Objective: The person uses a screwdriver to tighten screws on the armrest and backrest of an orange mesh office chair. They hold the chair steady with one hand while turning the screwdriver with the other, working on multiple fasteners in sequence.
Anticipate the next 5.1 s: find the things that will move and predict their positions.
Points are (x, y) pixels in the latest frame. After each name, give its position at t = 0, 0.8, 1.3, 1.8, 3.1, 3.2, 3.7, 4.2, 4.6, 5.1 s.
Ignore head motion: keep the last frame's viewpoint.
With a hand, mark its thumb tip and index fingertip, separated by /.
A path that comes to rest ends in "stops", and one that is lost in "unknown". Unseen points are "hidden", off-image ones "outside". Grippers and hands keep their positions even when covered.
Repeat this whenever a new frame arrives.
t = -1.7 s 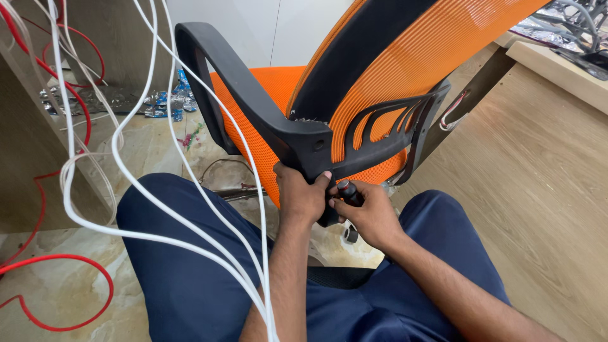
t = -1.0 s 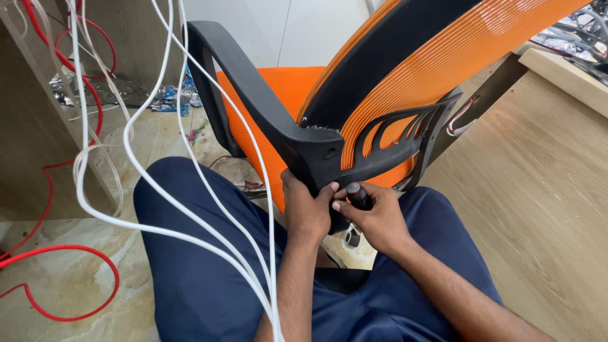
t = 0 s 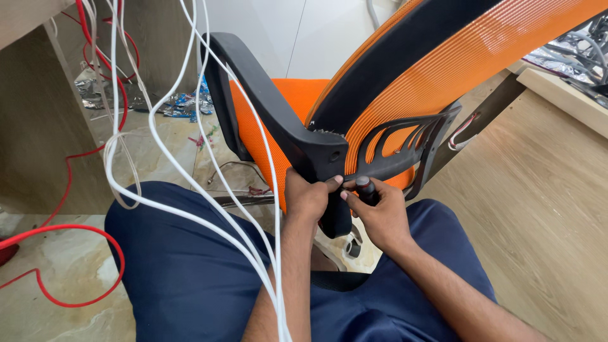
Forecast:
red and black screwdriver: (367, 192) (360, 193) (359, 191) (362, 188) (365, 190) (366, 190) (374, 203) (395, 220) (391, 213) (398, 215)
left hand: (341, 177)/(319, 163) (339, 179)/(308, 164) (338, 180)/(305, 161) (337, 180)/(304, 168) (333, 177)/(316, 161) (336, 180)/(316, 164) (341, 180)/(298, 159) (342, 179)/(298, 158) (340, 181)/(300, 162) (340, 180)/(301, 164)
right hand: (343, 196)/(344, 192) (340, 195)/(343, 193) (339, 196)/(343, 191) (340, 191)/(344, 192) (341, 186)/(345, 193) (342, 187)/(345, 193) (352, 181)/(353, 192) (407, 188)/(397, 201) (421, 215)/(417, 211) (429, 223)/(426, 217)

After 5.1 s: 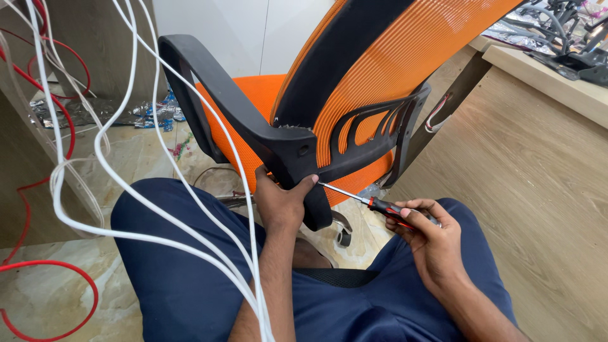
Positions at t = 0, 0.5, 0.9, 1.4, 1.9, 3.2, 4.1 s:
red and black screwdriver: (378, 206) (376, 205) (376, 209) (373, 209) (375, 213) (372, 216) (370, 216)
right hand: (408, 211)/(406, 205) (402, 211)/(399, 205) (391, 226)/(390, 216) (388, 229)/(384, 214) (391, 234)/(387, 221) (388, 239)/(382, 223) (385, 239)/(379, 224)

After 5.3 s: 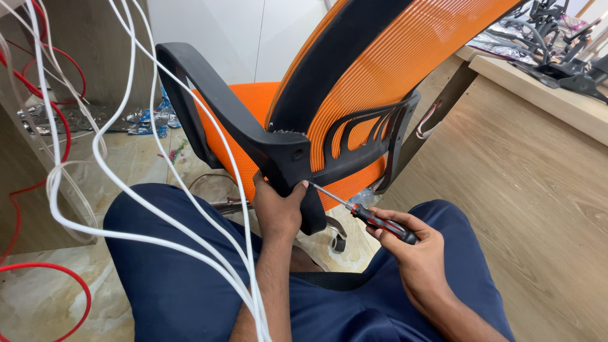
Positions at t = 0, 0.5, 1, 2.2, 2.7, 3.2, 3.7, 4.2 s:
right hand: (380, 232)/(377, 215) (381, 233)/(378, 214) (377, 241)/(372, 223) (375, 245)/(368, 229) stops

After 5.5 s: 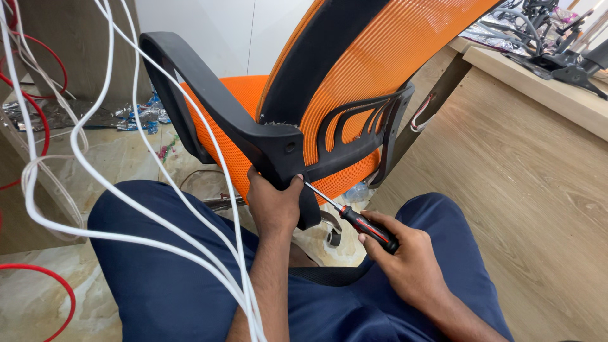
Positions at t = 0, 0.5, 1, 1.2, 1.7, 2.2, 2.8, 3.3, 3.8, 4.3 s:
right hand: (360, 237)/(364, 213) (364, 237)/(362, 221) (377, 217)/(362, 228) (379, 219)/(365, 225) (365, 237)/(362, 207) (375, 223)/(361, 216) (365, 221)/(353, 241) (363, 231)/(368, 210) (374, 217)/(365, 231) (355, 235)/(354, 205)

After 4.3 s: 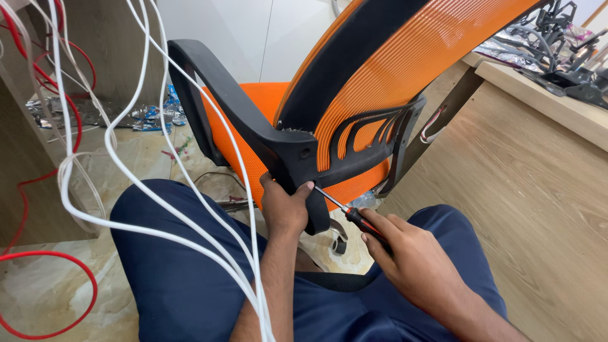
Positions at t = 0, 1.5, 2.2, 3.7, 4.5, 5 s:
left hand: (308, 184)/(270, 175) (309, 184)/(272, 176) (310, 184)/(275, 176) (306, 147)/(273, 86) (311, 154)/(278, 99) (309, 154)/(277, 99)
right hand: (365, 242)/(364, 211) (376, 243)/(374, 219) (370, 234)/(364, 225) (379, 232)/(370, 212) (389, 226)/(370, 238) (372, 241)/(368, 211)

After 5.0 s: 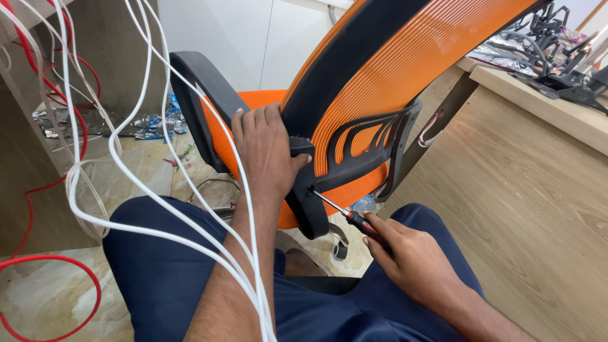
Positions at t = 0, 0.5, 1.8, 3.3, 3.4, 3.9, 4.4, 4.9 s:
left hand: (308, 160)/(276, 108) (308, 159)/(276, 108) (306, 158)/(274, 107) (311, 190)/(286, 177) (310, 190)/(283, 177) (309, 190)/(281, 180) (308, 187)/(290, 177) (307, 188)/(291, 178)
right hand: (371, 245)/(367, 216) (373, 219)/(359, 241) (363, 239)/(363, 229) (371, 229)/(361, 228) (362, 248)/(363, 225) (371, 225)/(359, 234) (360, 233)/(358, 229) (375, 228)/(350, 235)

